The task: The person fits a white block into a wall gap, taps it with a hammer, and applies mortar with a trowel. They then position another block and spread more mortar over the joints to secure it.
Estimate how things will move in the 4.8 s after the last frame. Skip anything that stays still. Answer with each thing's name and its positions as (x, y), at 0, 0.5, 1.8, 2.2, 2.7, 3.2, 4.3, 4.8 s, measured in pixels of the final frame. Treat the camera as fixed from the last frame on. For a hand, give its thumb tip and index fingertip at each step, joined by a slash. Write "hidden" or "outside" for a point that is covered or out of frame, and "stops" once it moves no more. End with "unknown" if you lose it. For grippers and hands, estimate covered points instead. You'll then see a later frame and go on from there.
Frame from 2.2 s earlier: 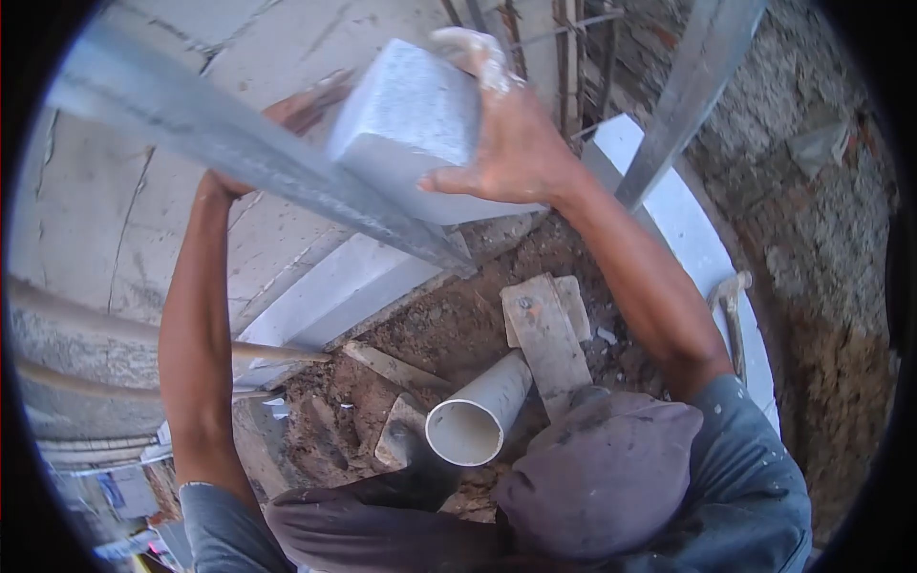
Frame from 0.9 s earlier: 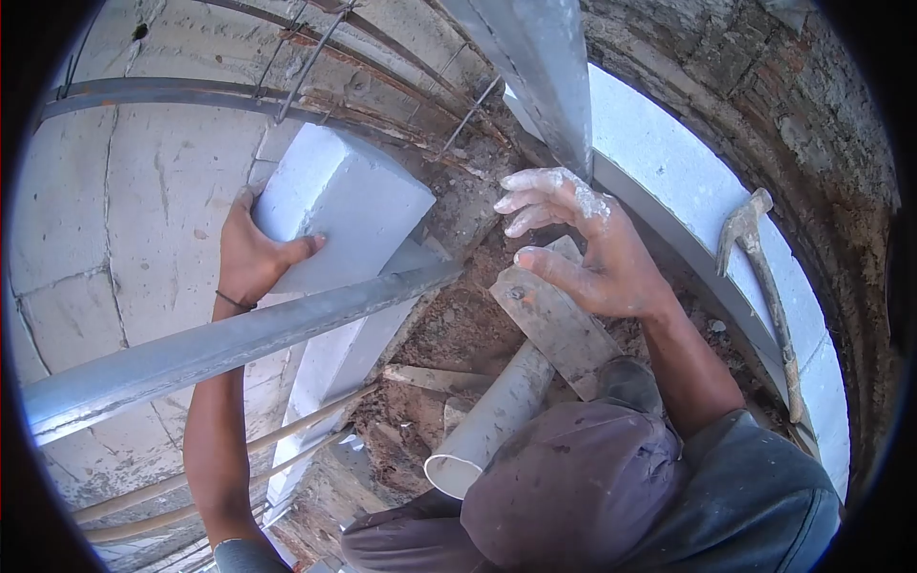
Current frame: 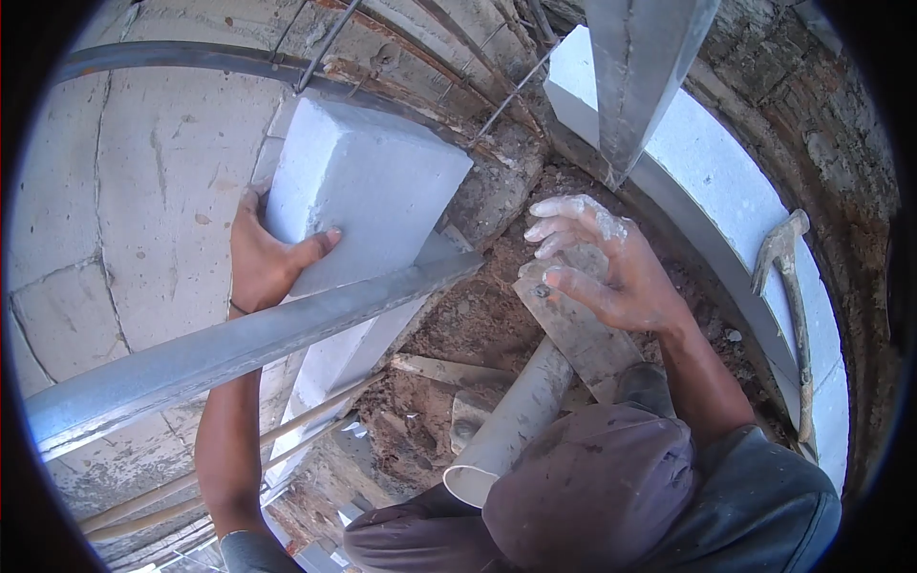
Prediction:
short white concrete block: (365, 193) (401, 188) (444, 189) (434, 198) (422, 192) (423, 189) (432, 199) (436, 200)
left hand: (331, 235)/(282, 188) (376, 231)/(325, 182) (427, 222)/(382, 184) (376, 226)/(375, 219) (375, 229)/(375, 216) (379, 224)/(382, 224) stops
right hand: (550, 277)/(541, 213) (545, 279)/(536, 217) (527, 248)/(530, 220) (500, 213)/(514, 178) (485, 195)/(493, 175) (487, 188)/(497, 181) (484, 193)/(495, 181) (490, 198)/(500, 178)

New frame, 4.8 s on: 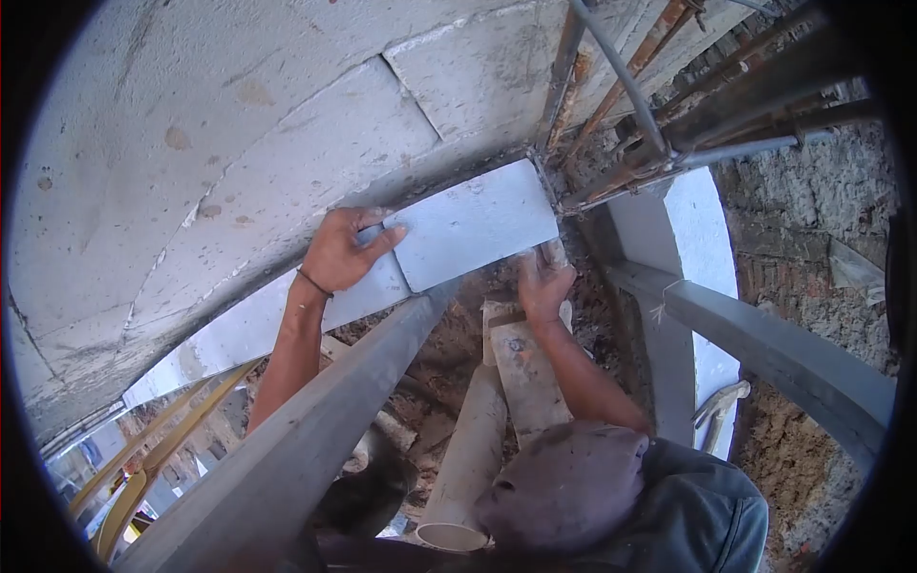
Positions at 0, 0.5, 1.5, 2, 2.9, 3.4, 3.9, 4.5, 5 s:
short white concrete block: (473, 225) (471, 227) (467, 229) (468, 228) (467, 221) (464, 220) (464, 219) (466, 218) (468, 206)
left hand: (401, 232)/(391, 224) (401, 224)/(387, 231) (402, 229)/(390, 232) (397, 230)/(396, 229) (395, 229)/(383, 230) (397, 229)/(391, 227) (394, 227)/(390, 226) (384, 228)/(385, 230) (420, 271)/(391, 180)
right hand: (523, 248)/(536, 229) (521, 249)/(533, 231) (532, 250)/(535, 233) (525, 254)/(533, 234) (546, 238)/(502, 238) (546, 234)/(503, 237) (542, 236)/(503, 229) (544, 235)/(508, 223) (546, 234)/(503, 229)

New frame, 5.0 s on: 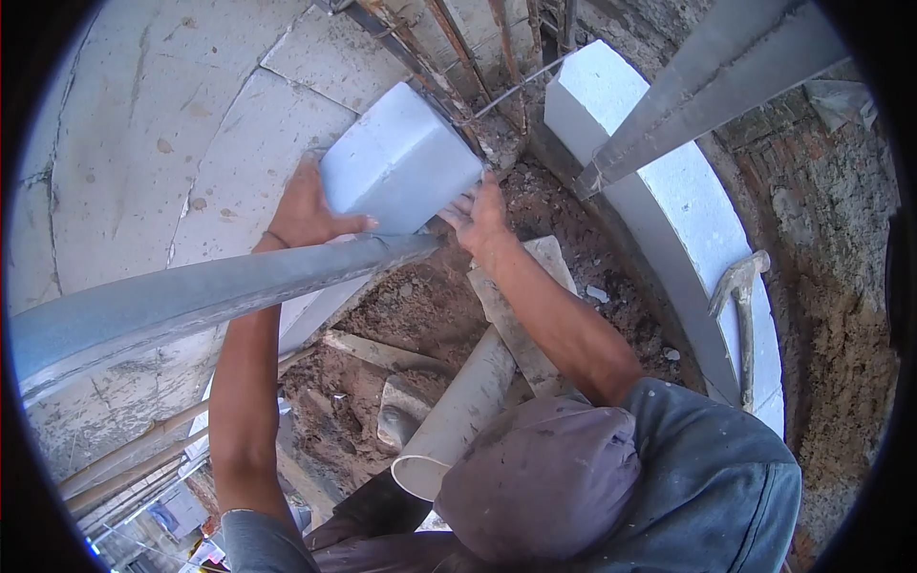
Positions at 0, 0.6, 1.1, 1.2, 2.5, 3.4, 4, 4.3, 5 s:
short white concrete block: (401, 160) (384, 156) (378, 156) (376, 153) (194, 308) (227, 300) (234, 301) stops
left hand: (362, 217)/(324, 154) (358, 206)/(308, 149) (347, 212)/(299, 146) (348, 212)/(295, 145) (151, 351)/(103, 320) (219, 356)/(166, 327) (316, 542)/(294, 495) (352, 523)/(328, 487) (365, 472)/(368, 450)
right hand: (490, 168)/(458, 181) (466, 169)/(447, 175) (454, 172)/(441, 174) (452, 172)/(440, 172) (348, 207)/(328, 183) (453, 236)/(442, 223) (411, 242)/(400, 235) (399, 280)/(395, 270) (352, 374)/(347, 345)

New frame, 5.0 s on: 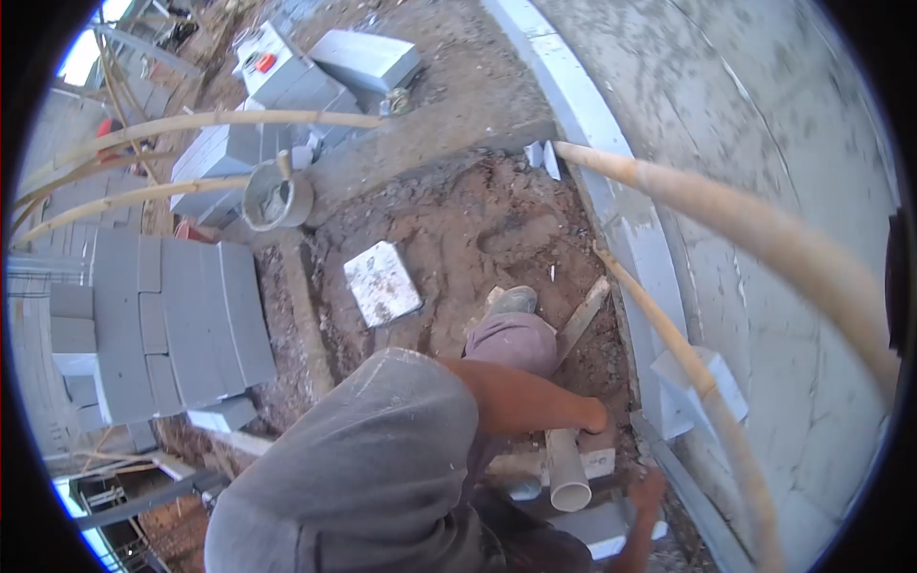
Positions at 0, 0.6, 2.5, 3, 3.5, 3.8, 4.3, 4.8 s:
wooden-handled trowel: (284, 179) (284, 179) (284, 179) (284, 179) (276, 178) (259, 166) (253, 199) (284, 186)
left hand: (574, 446)/(579, 437) (426, 355)/(422, 344) (330, 125)/(339, 147) (288, 77)/(294, 108) (309, 71)/(304, 121) (310, 71)/(304, 121) unknown
right hand: (631, 468)/(641, 462) (557, 358)/(560, 365) (337, 4)/(344, 7) (255, 141)/(267, 133) (284, 176)/(290, 172) (263, 165)/(275, 157) (257, 199)/(261, 202) (304, 166)/(311, 160)

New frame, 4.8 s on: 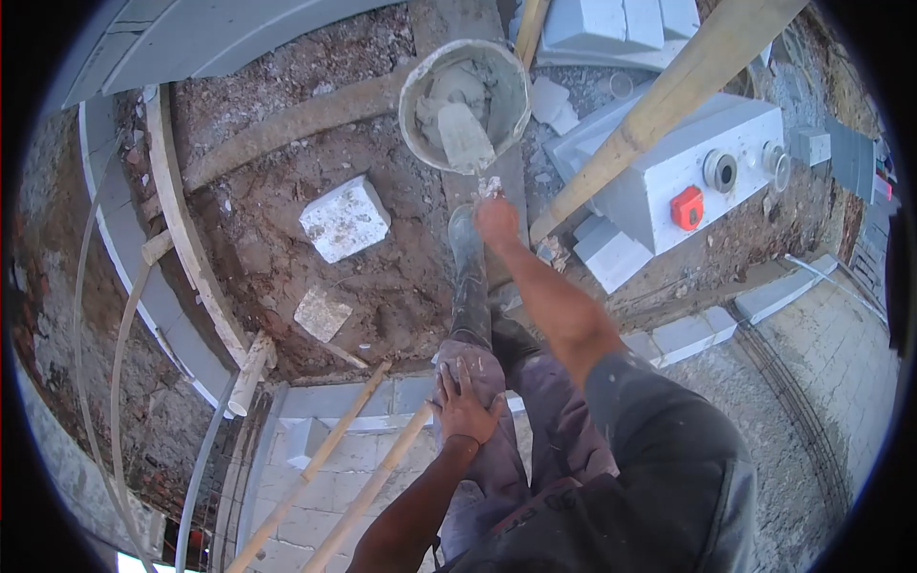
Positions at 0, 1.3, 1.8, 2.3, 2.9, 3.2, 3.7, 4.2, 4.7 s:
wooden-handled trowel: (470, 148) (501, 202) (438, 177) (543, 75) (492, 198) (654, 341) (712, 400) (740, 382) (799, 336)
right hand: (480, 206)/(489, 212) (518, 250)/(533, 256) (446, 181)/(457, 190) (497, 218)/(516, 186) (482, 266)/(496, 269) (653, 392)/(656, 385) (712, 402)/(705, 403) (733, 388)/(726, 392) (797, 341)/(789, 347)

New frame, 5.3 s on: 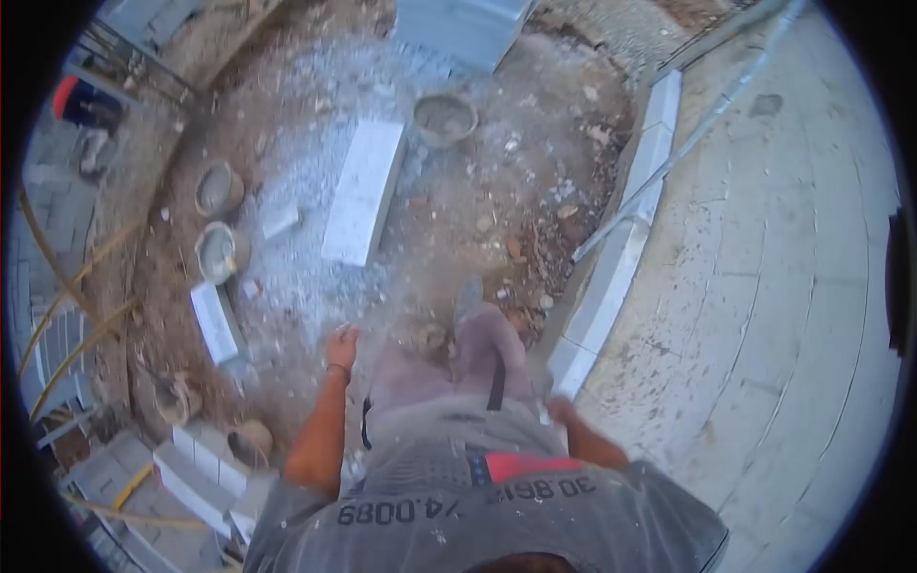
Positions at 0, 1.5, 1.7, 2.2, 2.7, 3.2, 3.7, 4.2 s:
wooden-handled trowel: (542, 384) (463, 106) (462, 115) (453, 117) (440, 114) (448, 105) (446, 109) (443, 116)
left hand: (352, 325)/(346, 323) (486, 166)/(454, 173) (483, 163)/(451, 170) (478, 164)/(447, 171) stops
right hand: (538, 396)/(544, 410) (470, 115)/(473, 116) (468, 126)/(472, 127) (471, 123)/(473, 124) (453, 108)/(456, 110) (476, 98)/(478, 100) (466, 108)/(470, 109) (461, 118)/(464, 120)

